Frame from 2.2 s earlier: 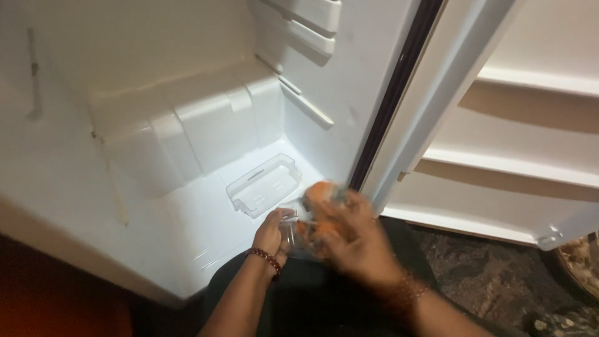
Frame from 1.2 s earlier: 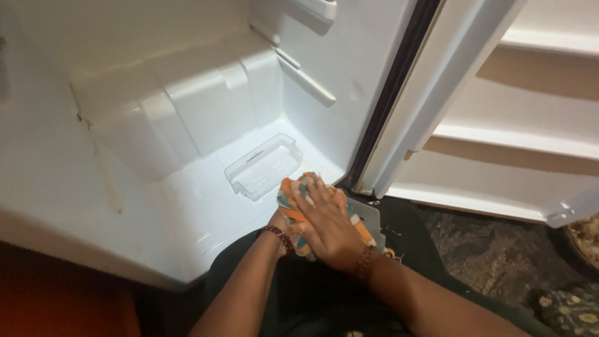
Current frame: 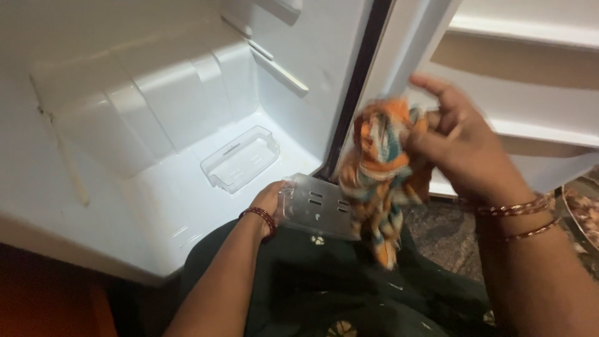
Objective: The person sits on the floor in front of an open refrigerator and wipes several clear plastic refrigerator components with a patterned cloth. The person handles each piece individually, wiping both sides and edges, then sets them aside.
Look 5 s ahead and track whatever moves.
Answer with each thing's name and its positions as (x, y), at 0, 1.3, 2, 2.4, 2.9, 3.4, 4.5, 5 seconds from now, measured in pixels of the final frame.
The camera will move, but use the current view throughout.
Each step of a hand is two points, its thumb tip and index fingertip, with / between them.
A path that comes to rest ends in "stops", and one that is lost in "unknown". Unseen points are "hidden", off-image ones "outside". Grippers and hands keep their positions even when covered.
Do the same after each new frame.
orange, teal and white patterned cloth: (386, 173) (354, 229) (293, 211) (306, 214) (314, 215) (346, 220) (318, 220) hidden
right hand: (403, 137)/(410, 89) (374, 244)/(361, 215) (287, 238)/(292, 187) (317, 218)/(313, 193) (315, 207)/(314, 180) (343, 209)/(346, 185) (317, 215)/(319, 185) (339, 216)/(335, 188)

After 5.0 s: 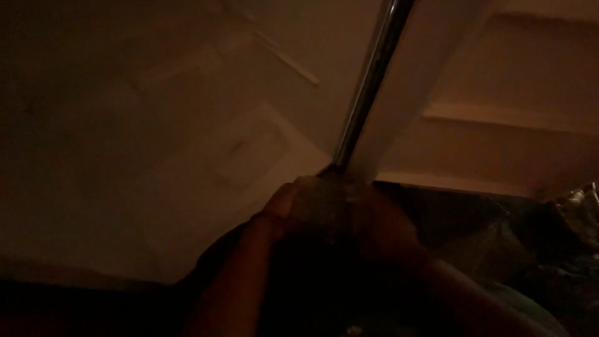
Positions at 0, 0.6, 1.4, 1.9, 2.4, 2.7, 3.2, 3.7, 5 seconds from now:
clear plastic fridge door bin: (328, 203) (335, 207) (415, 192) (486, 264) (514, 284) (502, 274) (515, 283) (498, 274) (499, 273)
orange, teal and white patterned cloth: hidden hidden (440, 168) (548, 268) (553, 270) (556, 271) (568, 230) (545, 297) (546, 277)
left hand: (300, 185)/(306, 188) (299, 183)/(306, 187) (427, 150)/(433, 159) (514, 202)/(503, 212) (593, 201)/(540, 208) (553, 191)/(508, 210) (581, 193)/(519, 218) (498, 190)/(479, 210) (506, 186)/(485, 203)
right hand: (352, 215)/(347, 185) (314, 222)/(307, 194) (447, 204)/(440, 164) (538, 272)/(550, 239) (597, 240)/outside (548, 285)/(566, 260) (573, 240)/outside (547, 300)/(560, 266) (554, 285)/(562, 253)

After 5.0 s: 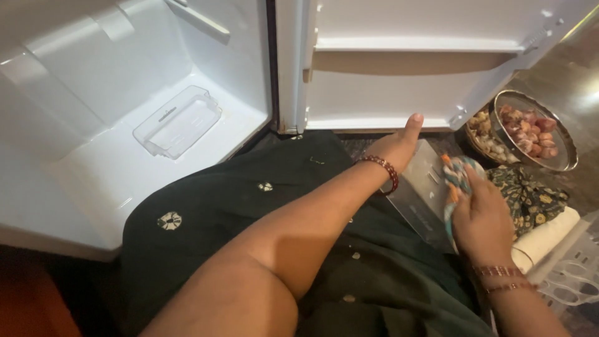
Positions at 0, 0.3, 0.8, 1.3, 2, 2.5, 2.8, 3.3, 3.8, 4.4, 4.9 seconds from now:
clear plastic fridge door bin: (426, 197) (443, 196) (432, 195) (443, 200) (431, 191) (424, 194) (423, 198) (456, 210) (459, 217) (447, 211) (427, 215)
orange, teal and white patterned cloth: (457, 189) (458, 174) (470, 201) (454, 149) (493, 228) (433, 191) (471, 230) (474, 180) (484, 207) (498, 206) (465, 216)
left hand: (420, 115)/(413, 139) (446, 103)/(434, 144) (422, 111)/(418, 147) (461, 112)/(448, 130) (417, 136)/(410, 152) (426, 128)/(416, 160) (420, 166)/(385, 150) (459, 192)/(450, 121) (461, 222)/(454, 176) (439, 213)/(429, 172) (421, 221)/(410, 183)
right hand: (463, 194)/(468, 166) (464, 169)/(471, 141) (475, 206)/(479, 178) (462, 156)/(465, 125) (485, 208)/(478, 191) (431, 182)/(443, 156) (472, 215)/(486, 200) (486, 154)/(480, 145) (500, 176)/(495, 172) (509, 175)/(508, 163) (471, 206)/(477, 188)

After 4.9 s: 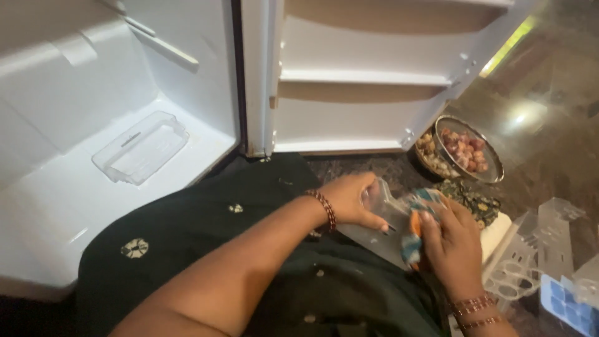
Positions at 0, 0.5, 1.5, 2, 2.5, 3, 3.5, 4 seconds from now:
clear plastic fridge door bin: (388, 227) (409, 223) (378, 208) (369, 210) (378, 205) (380, 206) (372, 209) (379, 218)
orange, teal and white patterned cloth: (419, 225) (425, 251) (387, 243) (371, 233) (366, 240) (372, 244) (403, 227) (418, 222)
left hand: (383, 232)/(371, 198) (424, 158)/(420, 153) (385, 172)/(386, 174) (377, 174)/(374, 176) (392, 165)/(386, 173) (393, 164)/(384, 173) (376, 173)/(367, 136) (379, 192)/(351, 120)
right hand: (424, 215)/(427, 200) (403, 232)/(400, 214) (387, 252)/(375, 232) (373, 230)/(373, 206) (367, 216)/(371, 192) (371, 218)/(374, 200) (404, 205)/(396, 197) (416, 203)/(410, 203)

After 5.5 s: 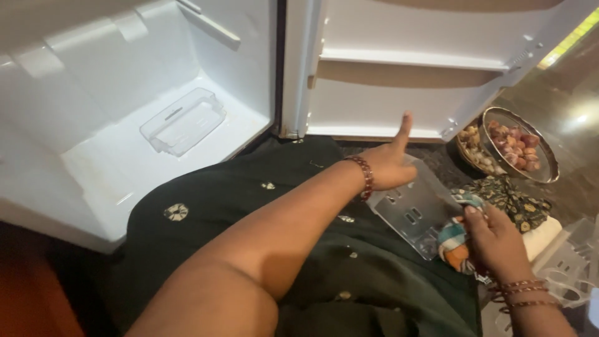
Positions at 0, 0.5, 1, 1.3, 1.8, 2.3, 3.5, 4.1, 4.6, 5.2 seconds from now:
clear plastic fridge door bin: (419, 208) (413, 202) (432, 207) (405, 208) (413, 209) (420, 204) (421, 219) (400, 217) (362, 208) (428, 227)
orange, teal and white patterned cloth: (461, 234) (436, 189) (453, 182) (442, 216) (434, 181) (479, 243) (433, 157) (459, 235) (451, 214) (480, 185)
left hand: (416, 170)/(407, 106) (413, 171)/(406, 110) (431, 171)/(435, 105) (399, 175)/(399, 115) (414, 181)/(417, 112) (399, 174)/(416, 106) (427, 206)/(426, 122) (371, 218)/(376, 186) (418, 214)/(426, 187) (456, 224)/(452, 195)
right hand: (468, 208)/(465, 219) (436, 184)/(447, 174) (446, 180)/(457, 154) (441, 210)/(450, 195) (434, 188)/(443, 170) (464, 227)/(470, 224) (422, 172)/(445, 146) (470, 222)/(462, 224) (467, 194)/(450, 188) (486, 186)/(495, 163)

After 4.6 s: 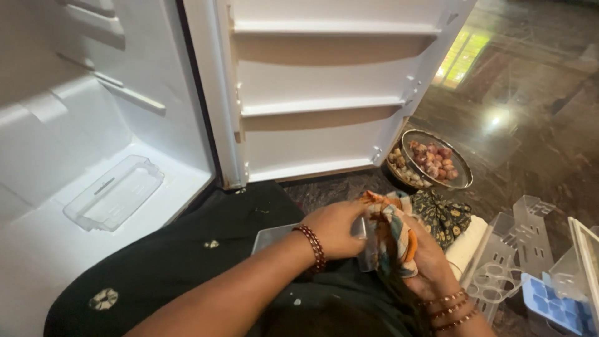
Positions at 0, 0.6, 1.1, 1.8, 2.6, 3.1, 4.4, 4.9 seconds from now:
clear plastic fridge door bin: (314, 245) (374, 251) (370, 242) (353, 238) (347, 243) (338, 243) (258, 199) (253, 206)
orange, teal and white patterned cloth: (393, 234) (406, 204) (420, 206) (396, 166) (350, 194) (372, 231) (268, 212) (257, 218)
left hand: (364, 241)/(366, 213) (396, 243)/(388, 216) (383, 250)/(373, 210) (341, 232)/(336, 203) (326, 240)/(331, 210) (316, 231)/(320, 209) (231, 209)/(223, 195) (225, 216)/(223, 204)
right hand: (401, 213)/(388, 209) (410, 204)/(413, 182) (415, 201)/(420, 182) (397, 162)/(403, 136) (360, 188)/(353, 180) (362, 211)/(363, 204) (268, 236)/(264, 198) (272, 242)/(254, 225)

